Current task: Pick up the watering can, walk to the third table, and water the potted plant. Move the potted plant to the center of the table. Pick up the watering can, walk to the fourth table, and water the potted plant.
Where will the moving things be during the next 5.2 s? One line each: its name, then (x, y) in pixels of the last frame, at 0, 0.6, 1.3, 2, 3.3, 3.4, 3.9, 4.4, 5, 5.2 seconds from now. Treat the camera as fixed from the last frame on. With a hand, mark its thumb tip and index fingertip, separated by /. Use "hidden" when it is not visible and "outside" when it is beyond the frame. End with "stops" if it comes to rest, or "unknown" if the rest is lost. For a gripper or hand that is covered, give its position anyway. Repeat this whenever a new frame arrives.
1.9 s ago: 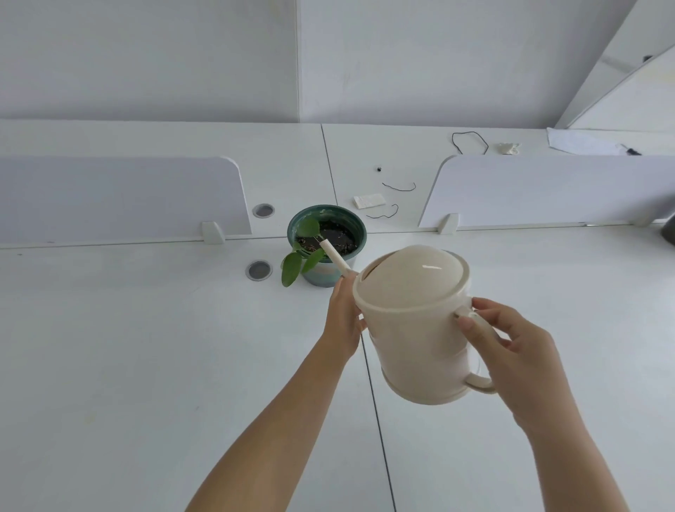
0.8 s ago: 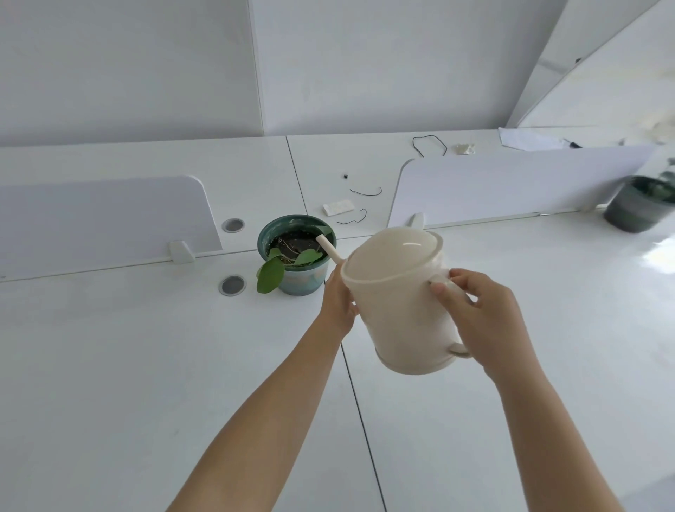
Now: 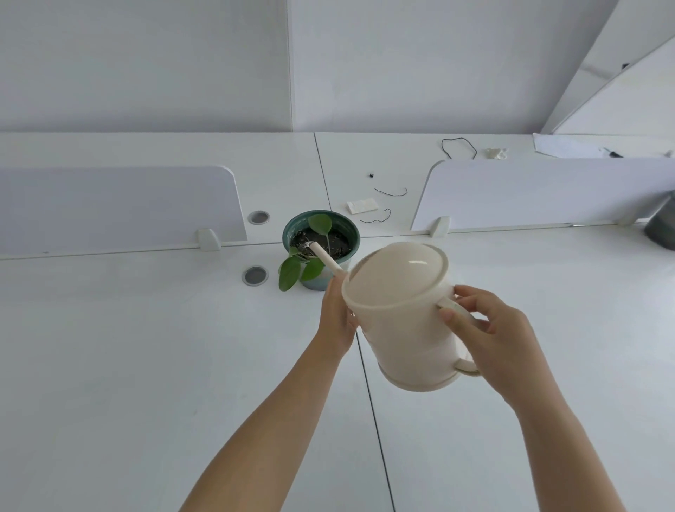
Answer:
cream watering can: (403, 315) (402, 405) (331, 417) (296, 424) (296, 424) (296, 424) (296, 424) (296, 424) (305, 422) (305, 428)
left hand: (359, 273)/(359, 279) (327, 354)/(327, 344) (241, 409)/(226, 387) (180, 404)/(183, 389) (286, 233)/(300, 235) (287, 236)/(288, 237) (200, 302)/(216, 285) (137, 479)/(162, 458) (183, 416)/(193, 402) (187, 416)/(195, 400)
right hand: (440, 306)/(445, 317) (456, 420)/(450, 426) (384, 433)/(379, 439) (371, 347)/(363, 341) (354, 241)/(344, 237) (355, 233)/(344, 237) (381, 294)/(368, 295) (362, 407)/(351, 406) (358, 447)/(360, 462) (354, 460)/(355, 468)

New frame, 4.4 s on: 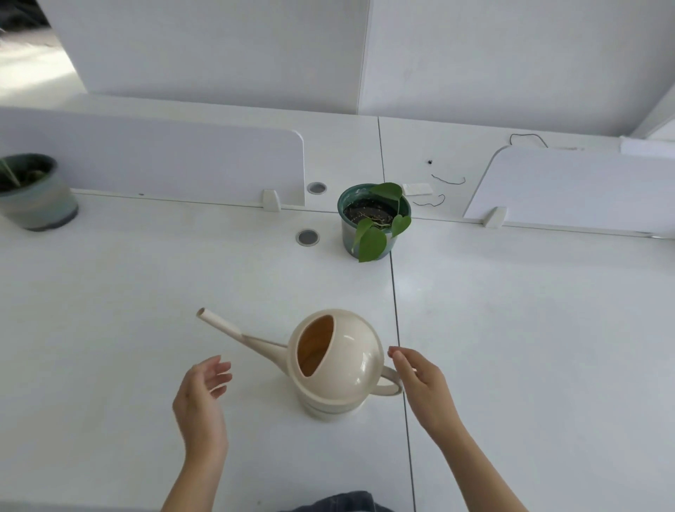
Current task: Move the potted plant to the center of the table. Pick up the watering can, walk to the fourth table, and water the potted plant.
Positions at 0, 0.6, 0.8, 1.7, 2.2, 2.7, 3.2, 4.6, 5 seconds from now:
cream watering can: (334, 363) (338, 365) (338, 369) outside outside outside outside outside outside
left hand: (202, 366)/(222, 356) (240, 329)/(249, 321) (243, 330)/(251, 319) outside unknown
right hand: (395, 352)/(384, 350) (385, 388)/(386, 400) (380, 396)/(381, 401) outside outside outside outside outside outside

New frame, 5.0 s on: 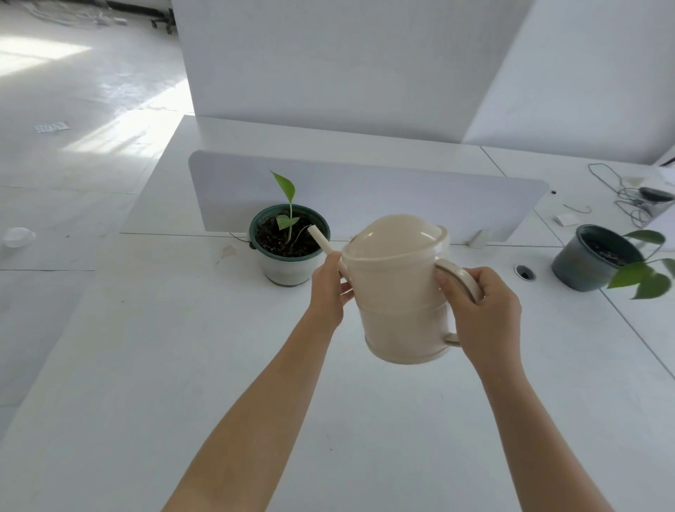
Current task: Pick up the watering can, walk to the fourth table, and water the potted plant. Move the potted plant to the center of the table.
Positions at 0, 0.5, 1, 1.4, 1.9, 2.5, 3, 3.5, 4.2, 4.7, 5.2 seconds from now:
cream watering can: (399, 288) (386, 300) (368, 318) (397, 366) (362, 405) (268, 425) (260, 430) stops
left hand: (345, 256)/(354, 258) (334, 267)/(341, 271) (315, 281)/(321, 285) (335, 320)/(344, 318) (281, 371)/(276, 356) (161, 439)/(155, 416) (108, 429)/(116, 409) (234, 248)/(231, 242) (247, 236)/(255, 227) (257, 233)/(254, 230) (141, 340)/(164, 327)
right hand: (440, 269)/(452, 287) (424, 280)/(431, 292) (407, 317)/(411, 316) (444, 381)/(446, 367) (412, 440)/(414, 447) (324, 437)/(324, 438) (331, 397)/(329, 388) (332, 264)/(333, 249) (328, 234)/(333, 225) (316, 229)/(321, 225) (327, 297)/(326, 276)

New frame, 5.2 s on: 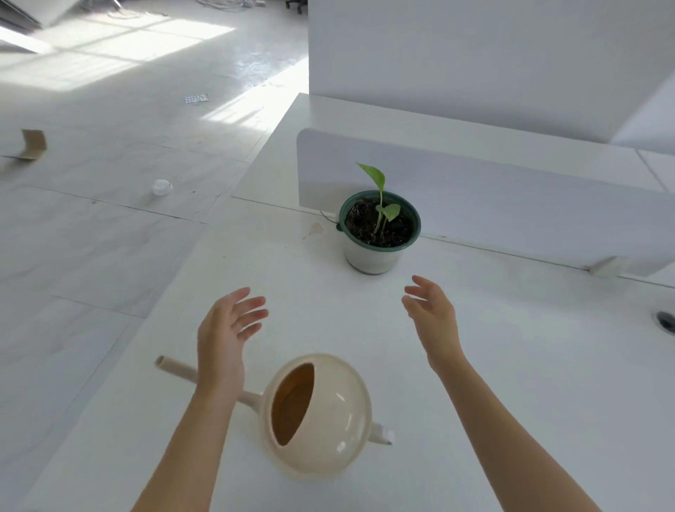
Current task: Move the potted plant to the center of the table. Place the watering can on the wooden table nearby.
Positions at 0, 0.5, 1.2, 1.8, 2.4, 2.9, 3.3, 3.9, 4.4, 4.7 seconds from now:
cream watering can: (316, 416) (316, 416) (331, 417) outside hidden hidden hidden hidden hidden hidden
left hand: (233, 296)/(253, 289) (163, 397)/(179, 389) (223, 357)/(232, 345) (416, 493)/(437, 490) unknown
right hand: (405, 295)/(409, 273) (374, 405)/(365, 399) (381, 434)/(376, 465) outside unknown

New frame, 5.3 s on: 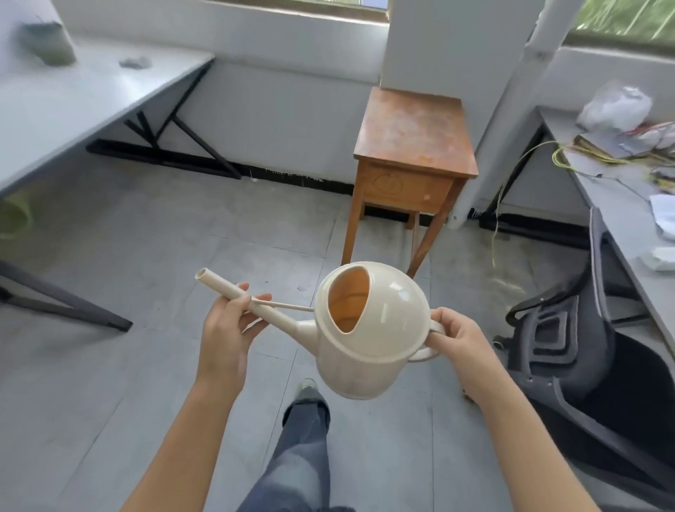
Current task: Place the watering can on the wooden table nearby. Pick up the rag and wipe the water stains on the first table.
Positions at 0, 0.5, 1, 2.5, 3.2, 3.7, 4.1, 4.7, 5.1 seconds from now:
cream watering can: (369, 328) (376, 172) (396, 118) (424, 79) (425, 82) (425, 82) hidden hidden hidden
left hand: (243, 294)/(251, 282) (299, 139)/(304, 135) (341, 89)/(340, 90) (388, 66)/(390, 65) (382, 70)/(383, 72) (304, 118)/(307, 116) (250, 199)/(258, 193) (223, 163)/(231, 162) (226, 139)/(231, 136)
right hand: (412, 333)/(411, 327) (398, 178)/(403, 175) (412, 115)/(417, 119) (439, 77)/(439, 76) (447, 75)/(452, 72) (356, 106)/(357, 102) (290, 173)/(285, 170) (261, 142)/(258, 142) (258, 131)/(258, 135)

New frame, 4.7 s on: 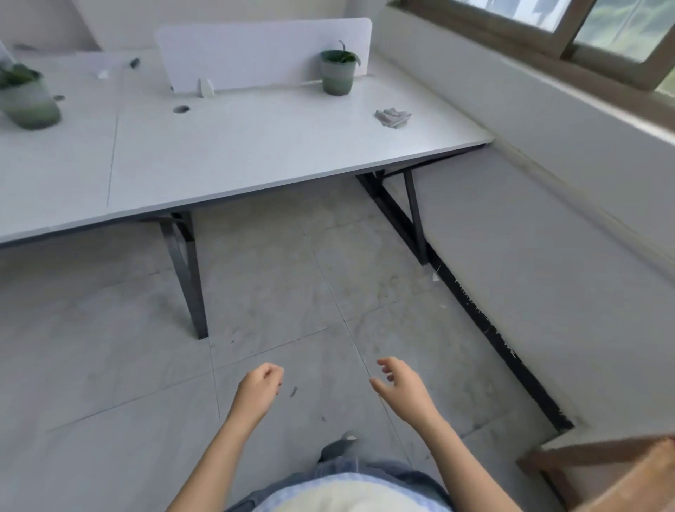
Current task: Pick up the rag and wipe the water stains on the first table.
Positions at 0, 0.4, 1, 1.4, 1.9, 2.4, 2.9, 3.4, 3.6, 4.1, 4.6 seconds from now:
gray rag: (392, 118) (392, 118) (392, 118) (392, 118) (390, 114) (376, 94) (362, 86) (327, 108) (307, 102) (345, 113) (362, 92)
left hand: (279, 369)/(284, 382) (346, 309)/(352, 315) (390, 170)/(395, 173) (377, 144)/(382, 147) (358, 128)/(353, 132) (336, 132)/(325, 133) (332, 129)/(320, 136) (332, 129)/(319, 134) (332, 130)/(319, 132) (333, 128)/(319, 129) (333, 129)/(321, 135)
right hand: (372, 374)/(377, 357) (405, 326)/(408, 323) (428, 204)/(430, 206) (416, 154)/(413, 155) (402, 134)/(395, 121) (380, 93)/(381, 95) (356, 90)/(359, 85) (330, 109)/(326, 110) (307, 103)/(305, 96) (349, 114)/(342, 118) (351, 95)/(353, 92)

